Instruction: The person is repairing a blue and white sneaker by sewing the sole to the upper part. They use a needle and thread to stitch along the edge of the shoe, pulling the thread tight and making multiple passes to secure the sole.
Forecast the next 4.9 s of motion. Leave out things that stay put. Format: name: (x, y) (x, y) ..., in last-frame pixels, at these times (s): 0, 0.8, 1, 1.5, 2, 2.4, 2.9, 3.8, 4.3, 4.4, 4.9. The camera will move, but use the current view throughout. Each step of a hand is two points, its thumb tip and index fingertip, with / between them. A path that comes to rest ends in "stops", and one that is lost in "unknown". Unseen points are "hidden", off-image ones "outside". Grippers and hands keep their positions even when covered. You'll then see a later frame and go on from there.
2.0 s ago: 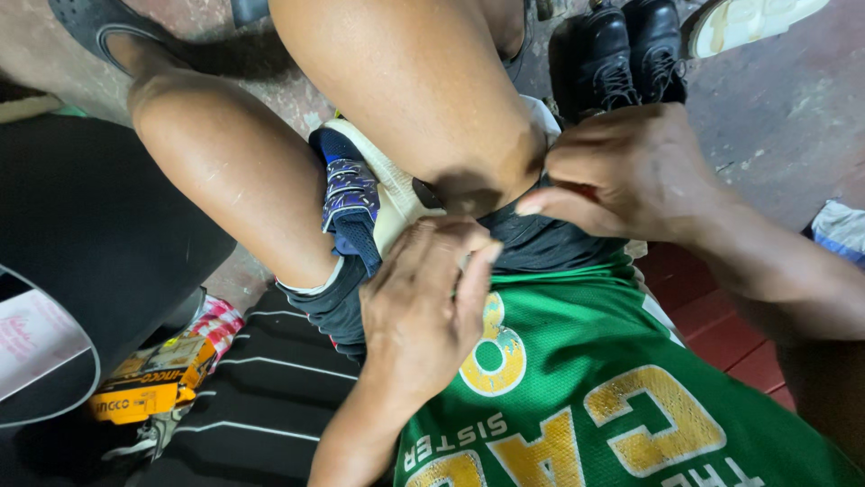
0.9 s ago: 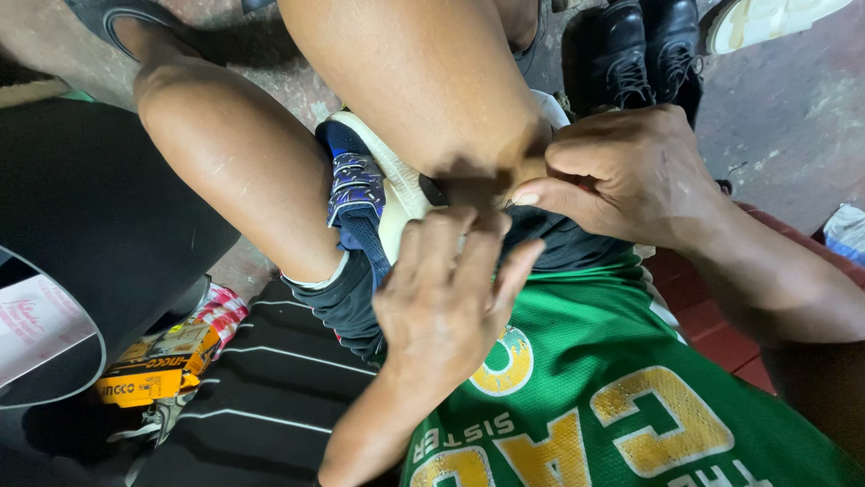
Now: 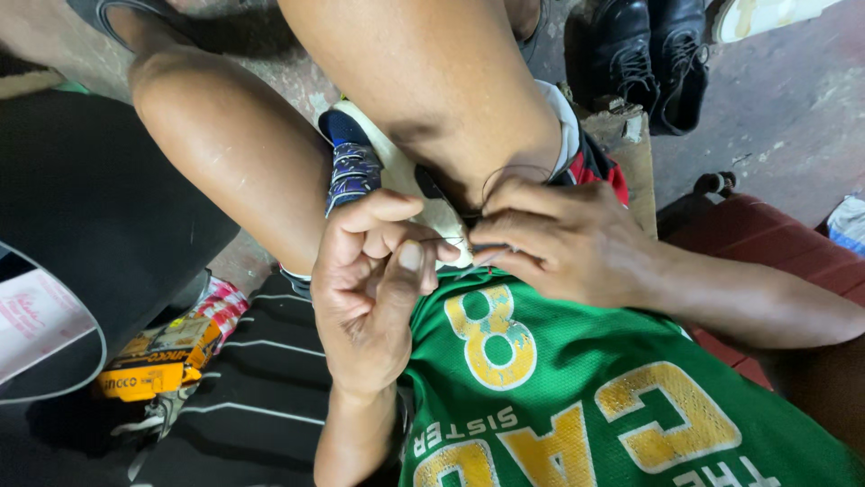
blue and white sneaker: (385, 181) (386, 187) (387, 193) (388, 184) (405, 196) (406, 201) (403, 201) (405, 206) (418, 206) (412, 202) (408, 203)
stitching awl: (544, 220) (532, 242) (539, 239) (558, 230) (580, 219) (534, 223) (532, 216) (532, 220) (539, 229) (534, 228) (537, 210)
black thread: (459, 239) (472, 259) (505, 195) (514, 270) (508, 210) (507, 224) (506, 211) (510, 222) (348, 261) (349, 264) hidden
left hand: (415, 246)/(410, 215) (513, 273)/(476, 171) (521, 276)/(462, 173) (525, 274)/(466, 160) (336, 276)/(345, 272) (423, 247)/(422, 233) (376, 266)/(367, 255) (273, 299)/(273, 297) (432, 251)/(446, 241) (430, 252)/(446, 246) (431, 244)/(434, 247)
right hand: (485, 266)/(477, 235) (499, 266)/(499, 245) (548, 161)/(544, 145) (578, 175)/(547, 135) (559, 240)/(529, 192) (483, 260)/(467, 184) (479, 258)/(470, 183) (487, 256)/(478, 188) (494, 269)/(486, 190) (499, 281)/(490, 182) (502, 293)/(480, 190)

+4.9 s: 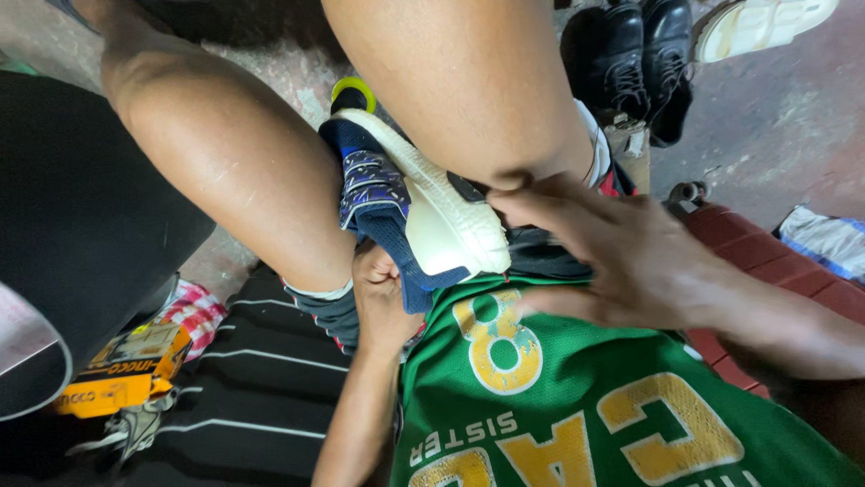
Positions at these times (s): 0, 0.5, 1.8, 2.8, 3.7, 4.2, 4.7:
blue and white sneaker: (411, 206) (407, 207) (402, 181) (406, 180) (399, 192) (412, 194) (423, 187)
stitching awl: (562, 222) (573, 202) hidden (495, 303) (525, 267) (548, 261) (533, 256)
left hand: (434, 249)/(437, 252) (429, 260)/(439, 248) (404, 280)/(407, 232) (413, 310)/(406, 229) (491, 278)/(483, 252) (509, 291)/(491, 254) (507, 283)/(493, 255)
right hand: (518, 305)/(498, 197) (614, 211)/(611, 238) (629, 198)/(587, 187) (524, 303)/(463, 279) (549, 269)/(528, 251) (574, 259)/(558, 250) (547, 258)/(547, 255)

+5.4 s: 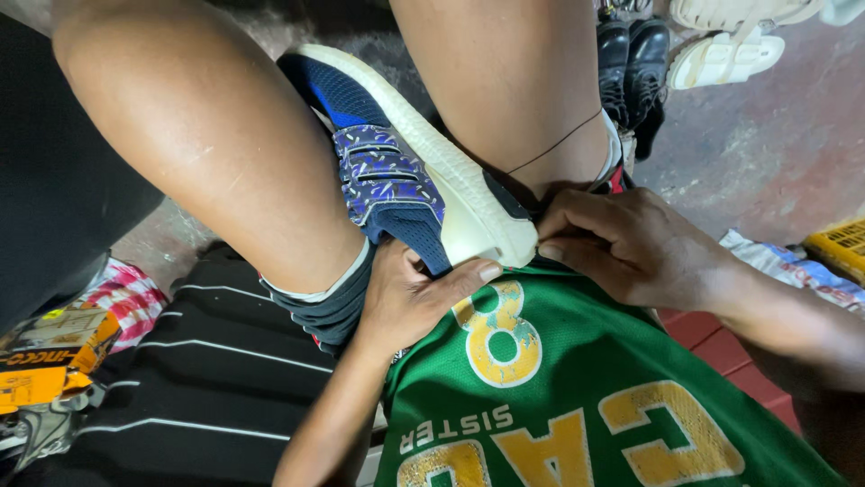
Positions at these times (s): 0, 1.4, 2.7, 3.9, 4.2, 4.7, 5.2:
blue and white sneaker: (412, 165) (417, 162) (411, 152) (447, 150) (433, 167) (424, 171) (420, 169)
stitching awl: (546, 239) (552, 233) (549, 217) (592, 196) (581, 208) (562, 228) (555, 223)
black thread: (554, 143) (554, 143) (554, 143) (647, 108) (607, 116) (567, 136) (566, 125)
left hand: (495, 267)/(490, 245) (499, 260)/(496, 238) (481, 245)/(474, 234) (411, 293)/(412, 276) (441, 245)/(437, 263) (441, 242)/(462, 247) (447, 240)/(464, 244)
right hand: (551, 249)/(553, 238) (564, 242)/(558, 226) (547, 230)/(557, 216) (596, 217)/(591, 220) (584, 222)/(575, 213) (575, 243)/(554, 226) (569, 229)/(553, 219)

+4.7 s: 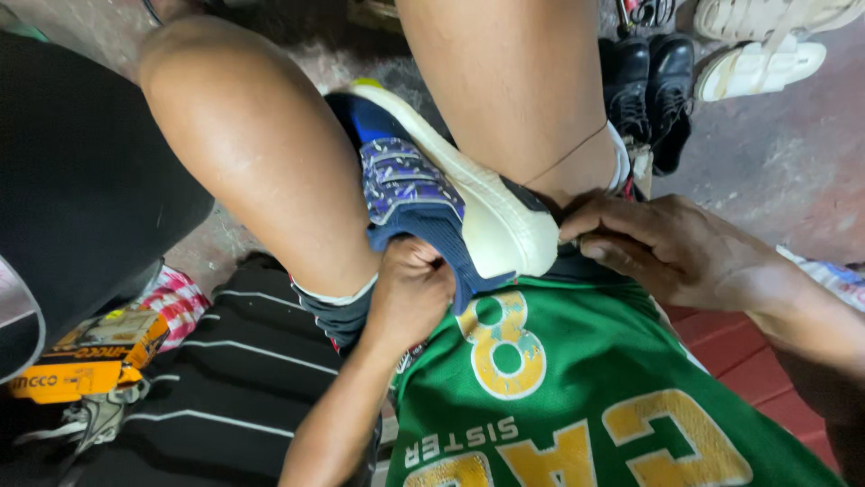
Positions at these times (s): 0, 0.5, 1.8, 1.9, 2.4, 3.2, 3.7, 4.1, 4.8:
blue and white sneaker: (439, 187) (435, 186) (427, 182) (429, 184) (439, 182) (425, 192) (420, 187) (443, 180) (430, 180)
stitching awl: (573, 239) (567, 234) (548, 230) (551, 233) (563, 239) (644, 214) (636, 234) (617, 246) (628, 275)
black thread: (568, 154) (563, 147) (552, 146) (554, 149) (552, 145) (536, 143) (539, 139) (559, 135) (563, 140)
left hand: (458, 253)/(477, 258) (463, 251)/(479, 255) (476, 250)/(485, 243) (469, 251)/(479, 250) (466, 255)/(485, 251) (394, 277)/(392, 260) (572, 258)/(570, 239) (489, 263)/(484, 227) (514, 293)/(543, 236)
right hand: (587, 254)/(565, 237) (580, 241)/(565, 231) (569, 244)/(552, 222) (571, 251)/(555, 224) (558, 258)/(578, 237) (627, 242)/(679, 217) (595, 266)/(650, 232) (571, 301)/(562, 245) (606, 317)/(604, 312)

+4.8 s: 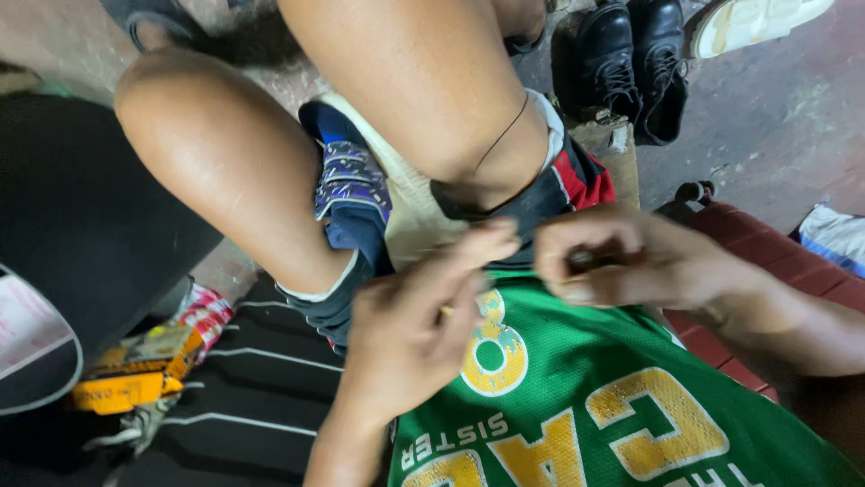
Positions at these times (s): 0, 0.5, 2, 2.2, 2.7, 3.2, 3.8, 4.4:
blue and white sneaker: (378, 189) (386, 190) (401, 191) (402, 188) (401, 197) (413, 195) (405, 197) (403, 205)
stitching awl: (584, 258) hidden (533, 233) (534, 231) (533, 233) (546, 231) (568, 233) (571, 216)
black thread: (500, 138) hidden (512, 218) (513, 219) (324, 296) (316, 287) (321, 291) (316, 294)
left hand: (469, 286)/(484, 231) (541, 303)/(486, 193) (370, 288)/(371, 276) (397, 281)/(382, 270) (286, 299)/(272, 299) (420, 263)/(431, 246) (426, 256)/(428, 271) (425, 260)/(439, 254)
right hand: (564, 301)/(566, 296) (584, 188)/(570, 160) (486, 273)/(491, 197) (487, 272)/(490, 198) (491, 271)/(488, 210) (501, 269)/(501, 203) (528, 293)/(513, 193) (592, 184)/(587, 217)

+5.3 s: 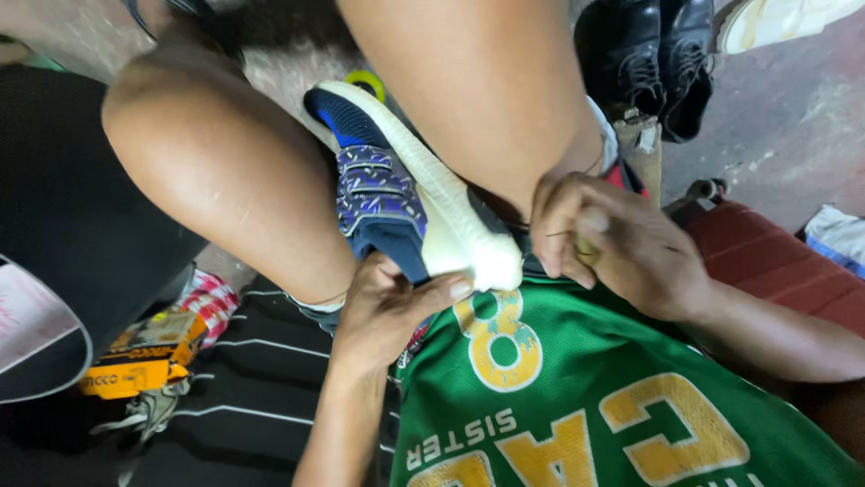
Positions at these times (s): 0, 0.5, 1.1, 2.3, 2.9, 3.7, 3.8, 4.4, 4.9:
blue and white sneaker: (408, 196) (412, 178) (423, 175) (408, 174) (422, 170) (426, 165) (423, 162) (410, 169) (404, 174)
stitching awl: (578, 241) (536, 280) (492, 321) (520, 253) (544, 252) (528, 253) (522, 246) (541, 246) (556, 230)
left hand: (459, 292)/(457, 263) (391, 307)/(389, 219) (408, 320)/(415, 219) (489, 274)/(486, 247) (503, 278)/(479, 236) (502, 274)/(475, 228) (501, 266)/(474, 222) (486, 267)/(480, 246) (264, 319)/(247, 311)
right hand: (604, 211)/(561, 241) (620, 222)/(589, 188) (513, 325)/(463, 303) (552, 267)/(527, 245) (570, 259)/(561, 246) (539, 249)/(542, 251) (527, 245)/(534, 248) (553, 253)/(537, 236) (573, 240)/(551, 224)

